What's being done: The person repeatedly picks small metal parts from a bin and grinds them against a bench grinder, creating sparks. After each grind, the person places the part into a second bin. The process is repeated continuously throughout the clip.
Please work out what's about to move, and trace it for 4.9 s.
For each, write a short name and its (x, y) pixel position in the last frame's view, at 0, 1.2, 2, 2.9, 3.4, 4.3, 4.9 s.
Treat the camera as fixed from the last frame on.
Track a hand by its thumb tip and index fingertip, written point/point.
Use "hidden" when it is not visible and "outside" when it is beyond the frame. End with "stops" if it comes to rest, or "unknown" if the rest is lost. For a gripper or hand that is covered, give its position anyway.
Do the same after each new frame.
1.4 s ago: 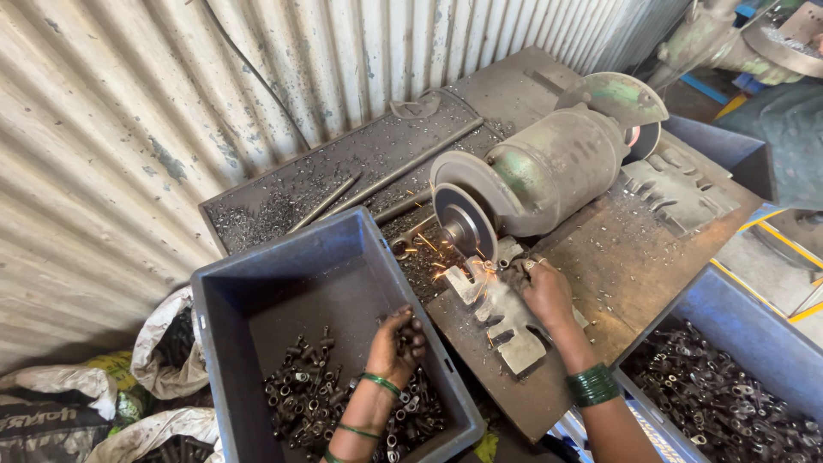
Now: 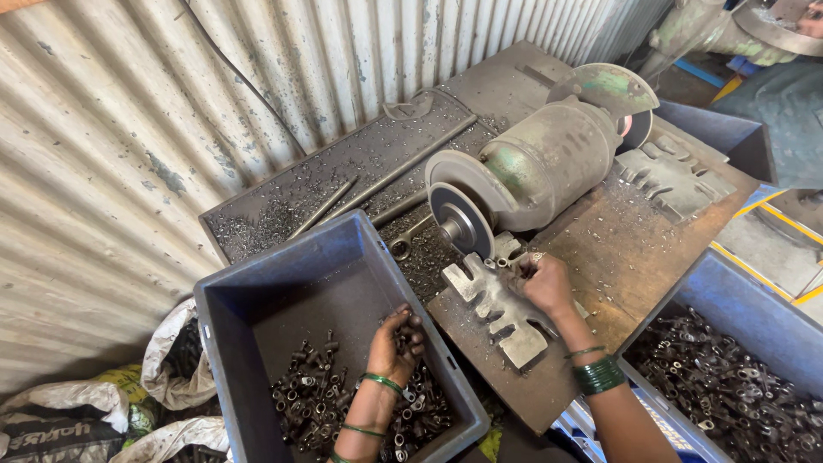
small metal eyelet part: hidden (463, 329) (497, 278) (505, 261) (506, 261) (503, 261) (493, 265)
dirty brown rag: (517, 275) (446, 348) (516, 295) (516, 277) stops
left hand: (404, 314)/(407, 307) (424, 359)/(424, 298) (417, 329)/(415, 301) (413, 343)/(396, 290) stops
right hand: (504, 275)/(516, 270) (435, 352)/(439, 328) (512, 294)/(509, 274) (508, 273)/(514, 267) (510, 273)/(512, 263) stops

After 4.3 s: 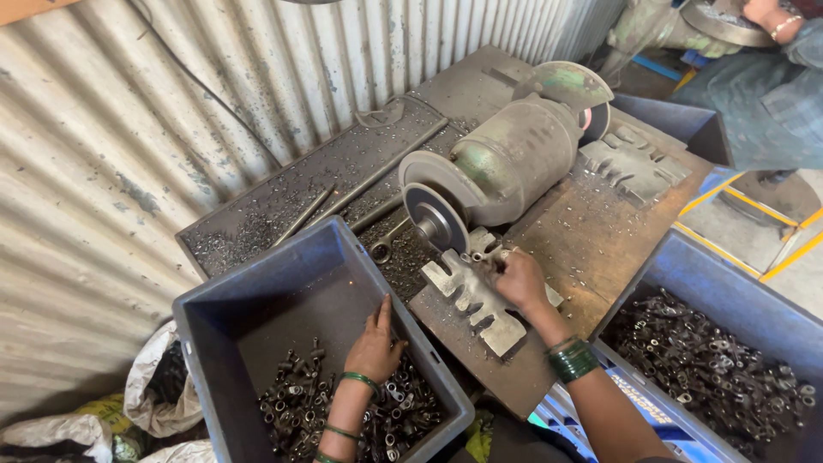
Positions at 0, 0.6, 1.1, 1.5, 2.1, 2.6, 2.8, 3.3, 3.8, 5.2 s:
small metal eyelet part: (482, 257) (473, 262) (518, 263) hidden hidden hidden hidden hidden hidden hidden
small metal eyelet part: hidden hidden hidden hidden hidden hidden hidden hidden (481, 287) (480, 261)
handful of dark metal parts: hidden hidden hidden hidden (396, 356) (363, 346) (385, 377) (395, 405) (375, 333) (390, 347)
dirty brown rag: (494, 269) (493, 268) (531, 278) (668, 324) (501, 365) (437, 376) (403, 402) (414, 397) (489, 295) (489, 272)
left hand: (402, 345)/(382, 293) (402, 347)/(382, 294) (387, 336)/(359, 290) (424, 379)/(378, 305) (420, 370)/(402, 333) (352, 319)/(369, 314) (388, 346)/(405, 348) (385, 376)/(404, 370) (351, 304)/(364, 315) (367, 322)/(372, 325)
right hand: (482, 267)/(491, 260) (487, 267)/(488, 259) (527, 263)/(524, 259) (661, 286)/(641, 283) (490, 363)/(480, 353) (419, 379)/(423, 361) (391, 409)/(396, 369) (402, 402)/(399, 380) (485, 292)/(488, 274) (488, 269)/(494, 260)

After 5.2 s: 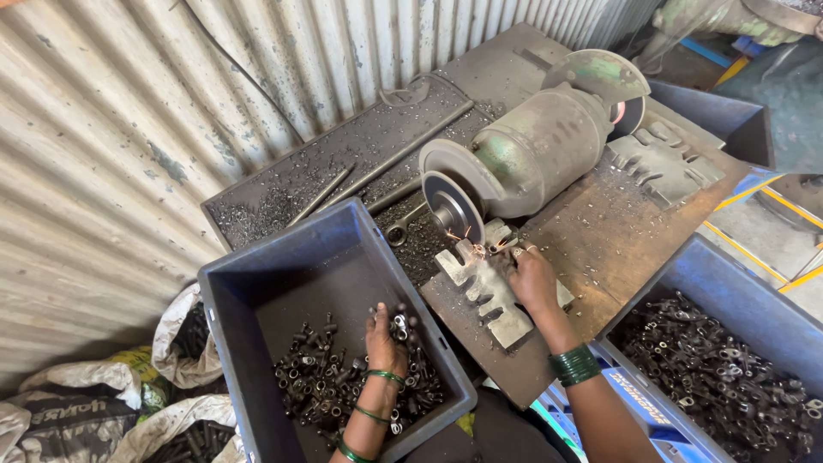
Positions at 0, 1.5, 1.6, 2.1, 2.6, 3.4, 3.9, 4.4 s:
small metal eyelet part: hidden hidden hidden hidden (425, 316) (498, 262) (493, 253) (496, 252)
dirty brown rag: (504, 262) (510, 266) (511, 266) (504, 266) (611, 294) (517, 276) (509, 266) (510, 263)
left hand: (379, 301)/(384, 304) (392, 303)/(394, 298) (393, 304)/(396, 295) (399, 311)/(399, 300) (433, 324)/(419, 306) (394, 309)/(400, 307) (388, 312)/(396, 315) (395, 313)/(400, 307)
right hand: (502, 259)/(510, 251) (509, 266)/(508, 254) (509, 263)/(507, 252) (507, 261)/(504, 249) (558, 267)/(550, 271) (512, 276)/(519, 268) (508, 263)/(510, 248) (509, 260)/(514, 248)

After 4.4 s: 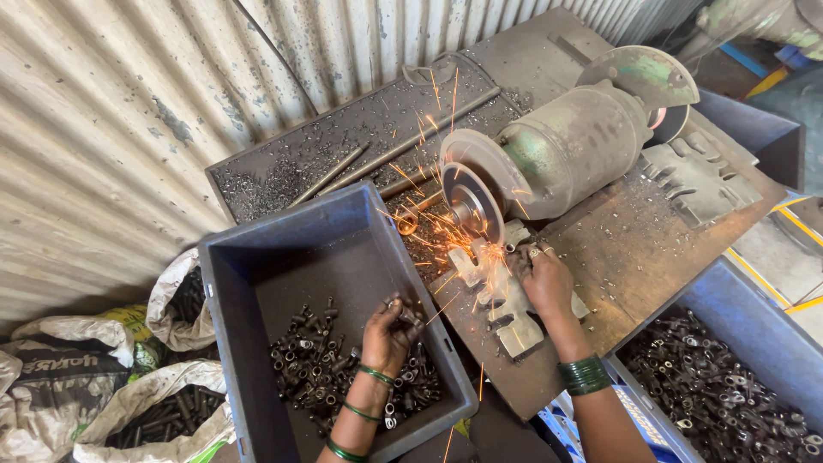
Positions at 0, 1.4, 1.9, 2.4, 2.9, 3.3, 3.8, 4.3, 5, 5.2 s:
small metal eyelet part: hidden hidden hidden hidden (433, 312) (484, 284) (519, 257) (502, 246) (500, 250) (508, 249)
dirty brown rag: (519, 262) (516, 259) (527, 266) (611, 290) (457, 329) (500, 300) (520, 272) (518, 259) stops
left hand: (396, 301)/(402, 296) (391, 290)/(398, 273) (396, 295)/(396, 277) (406, 294)/(405, 284) (435, 321)/(433, 303) (426, 305)/(423, 290) (397, 296)/(398, 290) (374, 291)/(400, 297) stops
right hand: (518, 259)/(525, 248) (509, 254)/(518, 247) (513, 262)/(523, 255) (623, 279)/(582, 276) (447, 322)/(438, 320) (487, 300)/(484, 293) (519, 268)/(530, 266) (520, 257)/(522, 246) (515, 260)/(517, 246) (511, 262)/(519, 252)

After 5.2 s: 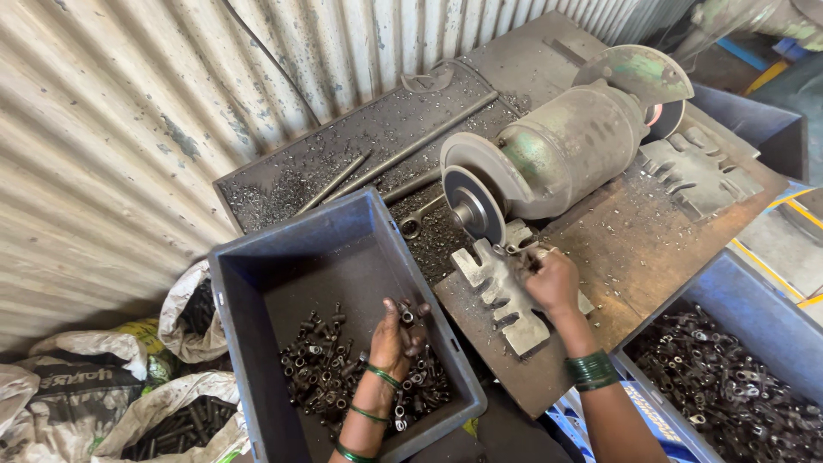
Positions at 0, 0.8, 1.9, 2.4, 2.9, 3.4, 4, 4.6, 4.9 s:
small metal eyelet part: hidden (437, 308) (513, 255) (504, 250) (501, 250) (521, 250) (513, 244) hidden hidden
small metal eyelet part: hidden hidden hidden hidden hidden hidden hidden (437, 318) (501, 270)
handful of dark metal parts: hidden hidden (342, 312) (341, 296) (396, 317) (405, 313) (405, 302) (418, 318) (412, 307)
dirty brown rag: (523, 264) (677, 295) (528, 275) (522, 263) (521, 263) (531, 273) (534, 257) (450, 332) (511, 286)
left hand: (382, 299)/(411, 304) (419, 300)/(441, 302) (358, 308)/(337, 290) (350, 276)/(338, 277) (396, 303)/(394, 295) (410, 299)/(409, 289) (407, 295)/(403, 279) (434, 299)/(442, 301) (420, 294)/(416, 278)
right hand: (515, 262)/(523, 253) (653, 306)/(664, 284) (521, 272)/(529, 266) (520, 262)/(526, 255) (517, 258)/(523, 251) (530, 273)/(527, 255) (524, 250)/(529, 238) (444, 332)/(441, 300) (503, 284)/(501, 265)

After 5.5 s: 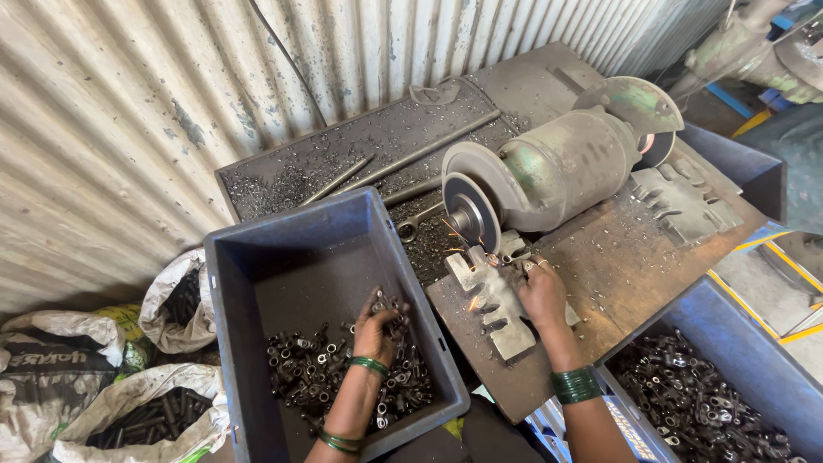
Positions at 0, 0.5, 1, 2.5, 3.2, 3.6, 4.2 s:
small metal eyelet part: hidden hidden (383, 291) (406, 282) (456, 307) (501, 271) (495, 257)
dirty brown rag: (513, 275) (515, 272) (510, 268) (561, 276) (482, 315) (515, 290) (511, 271)
left hand: (394, 310)/(379, 283) (398, 310)/(391, 292) (397, 304)/(389, 287) (408, 297)/(406, 279) (417, 316)/(418, 305) (320, 318)/(284, 300) (336, 340)/(310, 323)
right hand: (512, 271)/(519, 262) (515, 268)/(517, 258) (510, 264)/(514, 254) (565, 271)/(558, 260) (478, 317)/(471, 308) (511, 288)/(519, 279) (516, 273)/(516, 263)

